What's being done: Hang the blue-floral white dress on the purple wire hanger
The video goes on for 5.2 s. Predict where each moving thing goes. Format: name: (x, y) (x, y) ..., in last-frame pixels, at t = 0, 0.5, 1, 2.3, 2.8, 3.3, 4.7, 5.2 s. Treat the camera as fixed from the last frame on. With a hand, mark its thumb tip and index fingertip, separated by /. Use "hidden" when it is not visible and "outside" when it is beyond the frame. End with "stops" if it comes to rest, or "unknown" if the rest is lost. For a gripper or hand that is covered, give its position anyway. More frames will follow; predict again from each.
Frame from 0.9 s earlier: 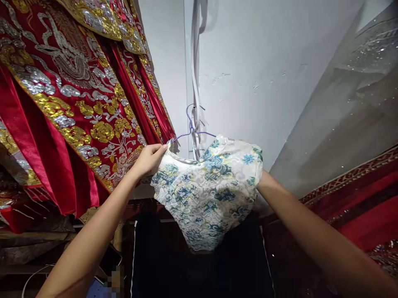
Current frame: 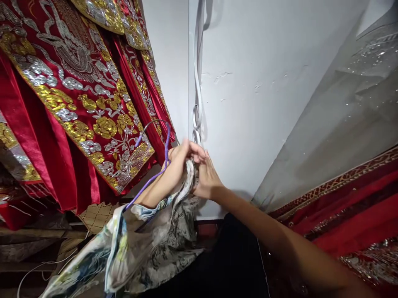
blue-floral white dress: (149, 244) (191, 183) (193, 190) (193, 186) (205, 193) (194, 188) (196, 202) (197, 203)
purple wire hanger: (163, 170) (208, 123) (207, 135) stops
right hand: (186, 184)/(194, 150) (223, 159)/(236, 128) (212, 202)/(211, 212) (216, 143)/(217, 154) (212, 159)/(210, 170) (210, 205)/(212, 220) (205, 166)/(196, 149) (219, 168)/(214, 161)

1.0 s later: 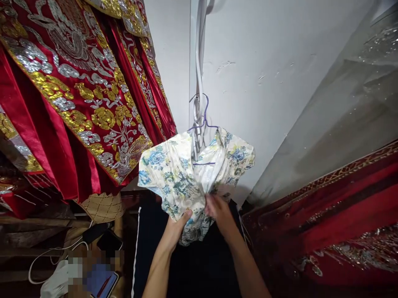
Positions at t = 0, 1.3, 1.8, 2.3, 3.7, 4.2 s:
blue-floral white dress: (193, 182) (192, 178) (203, 184) (193, 181) (195, 194) (197, 195)
left hand: (190, 210)/(185, 199) (200, 218)/(201, 223) (210, 145)/(210, 145) unknown
right hand: (211, 194)/(210, 204) (216, 135)/(217, 146) (211, 152)/(209, 162) (209, 197)/(210, 210) (204, 159)/(196, 142) (219, 161)/(214, 155)

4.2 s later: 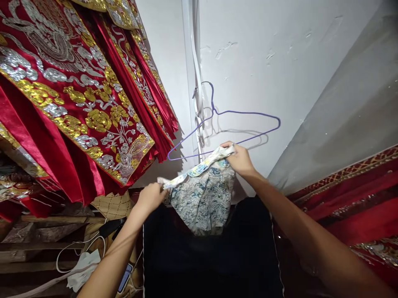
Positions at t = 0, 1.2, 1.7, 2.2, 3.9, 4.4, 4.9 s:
blue-floral white dress: (202, 192) (189, 190) (225, 177) (210, 174) (182, 173) (193, 179) (184, 175)
purple wire hanger: (218, 123) (212, 129) (203, 120) (207, 122) (180, 103) (192, 123) (192, 123)
left hand: (169, 191)/(166, 194) (180, 140)/(181, 136) (173, 131)/(174, 129) (167, 143)/(164, 151) (146, 173)/(166, 167) (183, 200)/(182, 195) (180, 202)/(177, 194)
right hand: (224, 156)/(218, 150) (213, 177)/(202, 166) unknown

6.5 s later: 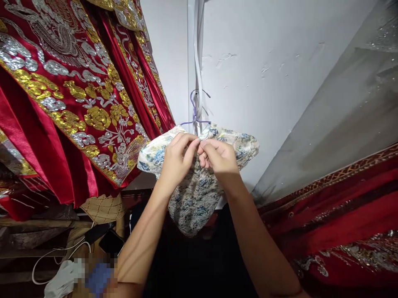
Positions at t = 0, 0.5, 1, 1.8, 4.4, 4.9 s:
blue-floral white dress: (196, 180) (192, 170) (211, 188) (190, 194) (187, 219) (197, 248)
purple wire hanger: (195, 122) (195, 122) (195, 122) (195, 122) (165, 163) (194, 203)
left hand: (199, 143)/(201, 142) (135, 163)/(141, 166) (196, 195)/(201, 203) (165, 207)/(166, 207) (177, 143)/(175, 144) (219, 179)/(214, 155)
right hand: (200, 144)/(198, 154) (200, 198)/(201, 208) unknown

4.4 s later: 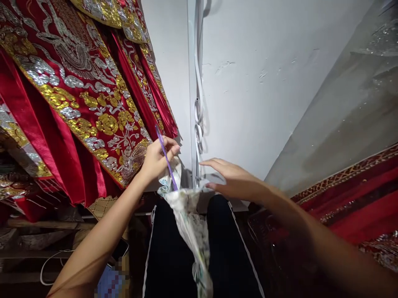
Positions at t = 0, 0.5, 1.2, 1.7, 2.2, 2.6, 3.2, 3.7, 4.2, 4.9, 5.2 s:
blue-floral white dress: (190, 219) (199, 243) (196, 173) (192, 181) (191, 177) (194, 173) (205, 181) (195, 172) (199, 210) (201, 195) (195, 198)
purple wire hanger: (169, 166) (195, 198) (216, 115) (205, 131) stops
left hand: (180, 146)/(178, 147) (219, 180)/(214, 157) (170, 179)/(175, 173) (177, 202)/(178, 194) (188, 212)/(173, 203) (201, 215)/(202, 219) (201, 154)/(203, 145) (146, 160)/(150, 161) (185, 188)/(188, 191) (184, 208)/(180, 216) (161, 195)/(160, 203)

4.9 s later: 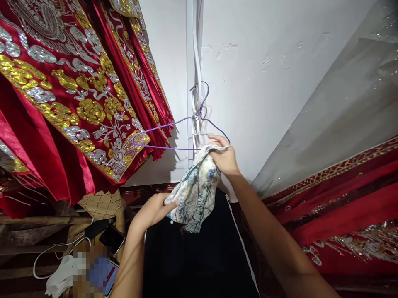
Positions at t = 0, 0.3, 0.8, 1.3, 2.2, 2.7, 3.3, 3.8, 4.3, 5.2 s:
blue-floral white dress: (198, 189) (191, 192) (202, 189) (200, 183) (217, 173) (207, 167) (187, 235) (174, 178) (196, 176) (184, 172)
purple wire hanger: (196, 126) (196, 126) (196, 126) (212, 125) (204, 120) (209, 114) (169, 173) (172, 119) (193, 123) (193, 121)
left hand: (180, 202)/(175, 210) (156, 190)/(155, 198) (165, 165)/(154, 173) (170, 142)/(180, 133) (176, 128)/(174, 126) (162, 127)/(164, 127) (196, 140)/(205, 151) unknown
right hand: (207, 153)/(206, 143) (210, 159)/(208, 161) (233, 166)/(228, 165) (238, 168)/(237, 146) unknown

